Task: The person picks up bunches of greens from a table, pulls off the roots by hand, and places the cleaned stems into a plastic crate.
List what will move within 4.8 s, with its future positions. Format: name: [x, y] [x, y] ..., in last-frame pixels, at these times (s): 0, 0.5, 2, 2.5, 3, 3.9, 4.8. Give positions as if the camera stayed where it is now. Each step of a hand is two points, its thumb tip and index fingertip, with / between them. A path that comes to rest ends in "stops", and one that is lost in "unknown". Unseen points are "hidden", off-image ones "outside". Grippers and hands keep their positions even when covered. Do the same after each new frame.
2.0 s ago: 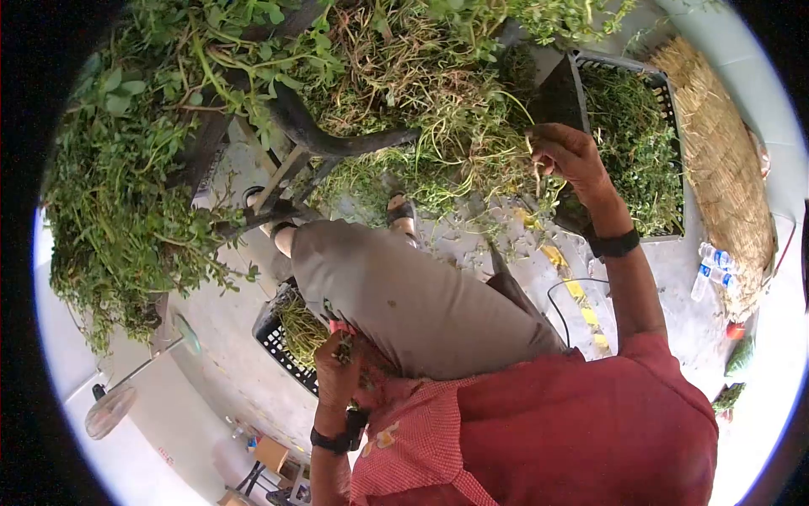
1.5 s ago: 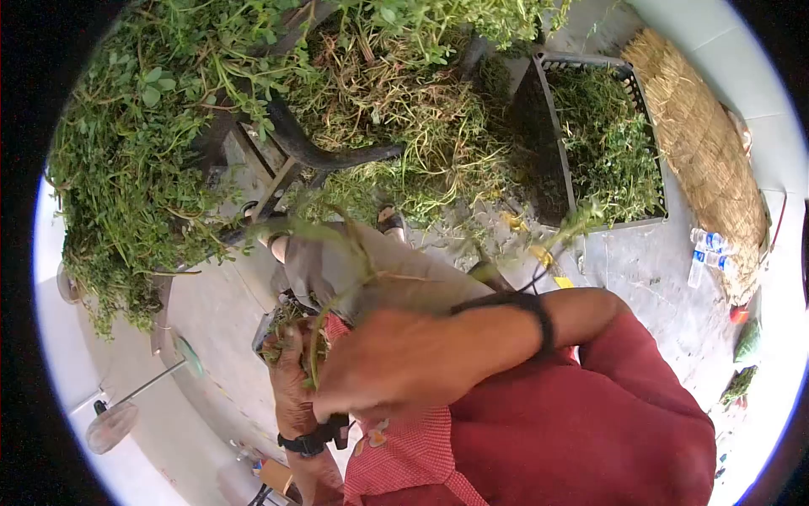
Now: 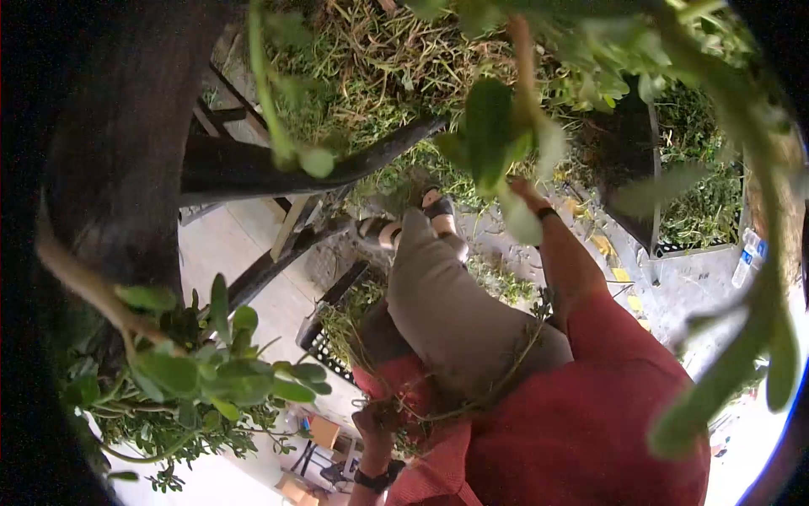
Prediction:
bunch of leafy greens: [394, 415] [392, 414] [389, 411] [384, 413] [397, 415] hidden [385, 394]
handful of long green stems: hidden hidden hidden [446, 148] [435, 203] [512, 170] [545, 179]
right hand: [498, 185]/[504, 171] [491, 173]/[495, 151] [522, 125]/[507, 127] [458, 122]/[449, 116] [453, 185]/[446, 185] [510, 166]/[511, 166] [565, 170]/[561, 163]

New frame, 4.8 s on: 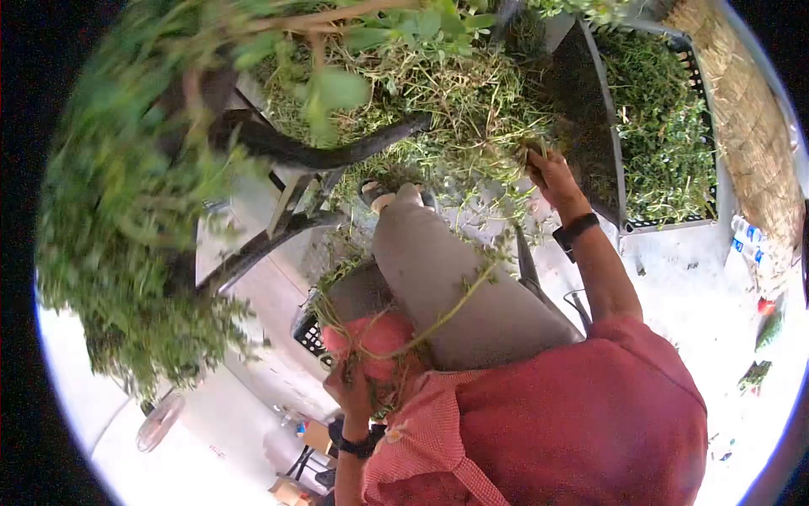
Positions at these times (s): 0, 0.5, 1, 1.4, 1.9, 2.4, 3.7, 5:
bunch of leafy greens: [360, 361] [375, 385] [377, 385] [370, 401] [339, 431] [350, 447] [347, 434] [355, 404]
handful of long green stems: [508, 162] [551, 306] hidden hidden hidden hidden hidden hidden
left hand: [356, 361]/[351, 363] [376, 381]/[365, 371] [391, 391]/[376, 376] [385, 404]/[366, 389] [349, 433]/[348, 425] [361, 446]/[353, 434] [356, 443]/[349, 429] [371, 408]/[363, 397]
right hand: [526, 153]/[523, 147] [598, 262]/[567, 236] unknown

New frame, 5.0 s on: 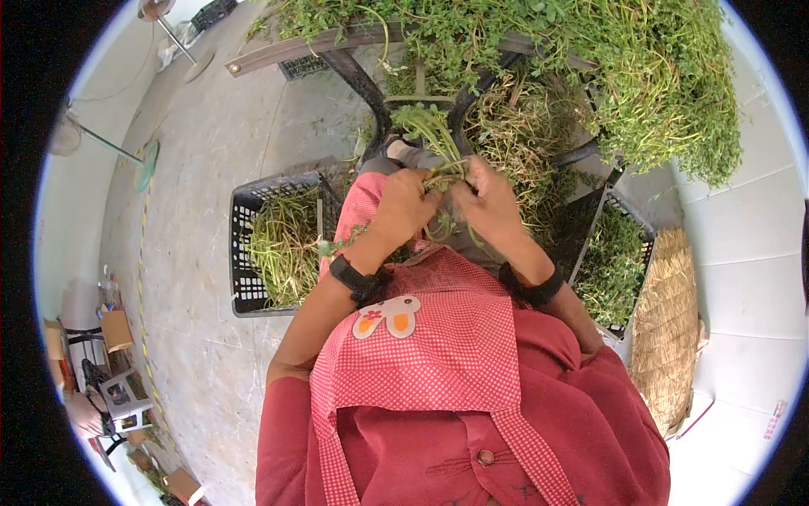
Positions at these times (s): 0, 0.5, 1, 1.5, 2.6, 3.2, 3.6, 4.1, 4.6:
bunch of leafy greens: [439, 177] [405, 189] [445, 179] [456, 184] [392, 175] [443, 199] [460, 210] [437, 223] [439, 231]
left hand: [437, 195]/[432, 187] [400, 166]/[404, 178] [456, 187]/[456, 201] [454, 205]/[456, 203] [390, 193]/[397, 178] [462, 194]/[461, 198] [455, 215]/[457, 204] [440, 225]/[445, 218] [437, 226]/[437, 228]
right hand: [456, 182]/[458, 174] [476, 146]/[465, 145] [483, 139]/[471, 137] [484, 153]/[468, 148] [499, 165]/[498, 170] [488, 196]/[484, 188] [483, 203]/[483, 194] [468, 215]/[473, 217] [470, 219]/[473, 223]

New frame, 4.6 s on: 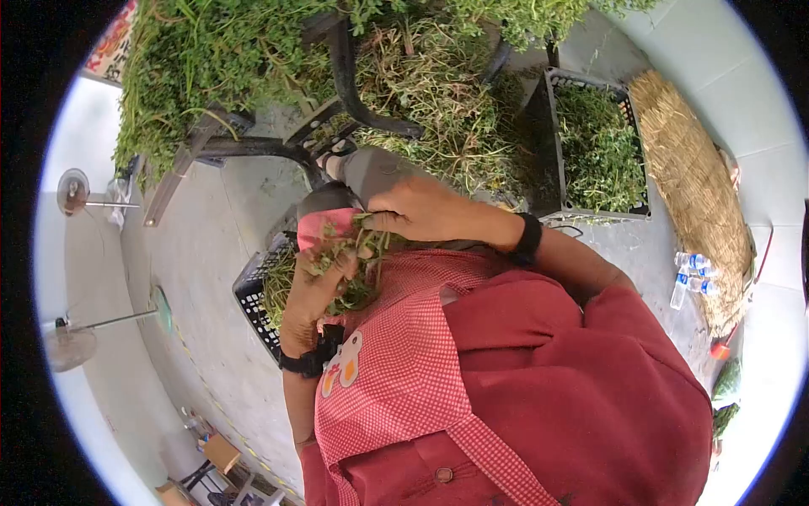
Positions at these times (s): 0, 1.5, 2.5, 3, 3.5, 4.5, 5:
bunch of leafy greens: [351, 253] [312, 256] [337, 247] [329, 240] [334, 250] [319, 240] [335, 237]
left hand: [346, 251]/[352, 249] [310, 209]/[318, 209] [331, 203]/[342, 212] [335, 205]/[340, 207] [319, 199]/[323, 208] [271, 215]/[288, 216] [289, 206]/[303, 198]
right hand: [369, 226]/[383, 221] [304, 237]/[272, 209] [320, 167]/[311, 161] [309, 169]/[308, 173] [587, 55]/[599, 45] [316, 236]/[300, 198] [318, 213]/[319, 199]

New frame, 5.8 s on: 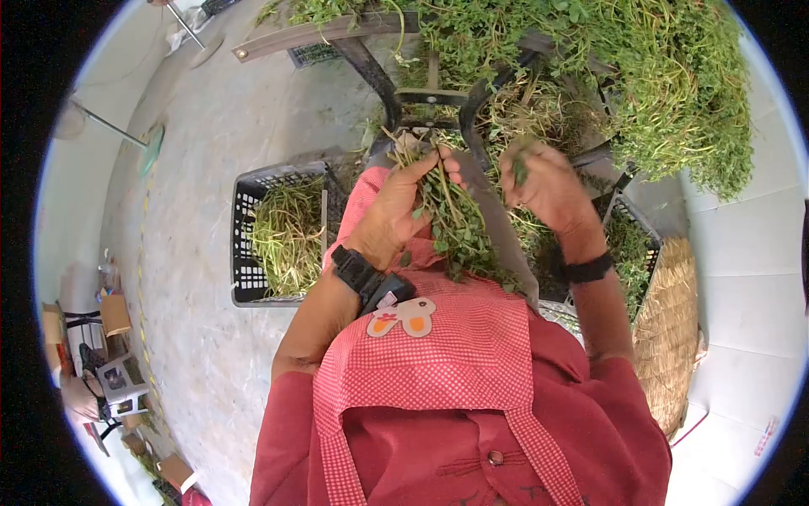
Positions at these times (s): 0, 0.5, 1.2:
left hand: [433, 151]/[449, 152] [434, 155]/[447, 160] [422, 148]/[436, 162]
right hand: [528, 151]/[513, 148] [447, 184]/[446, 169] [524, 129]/[515, 131]

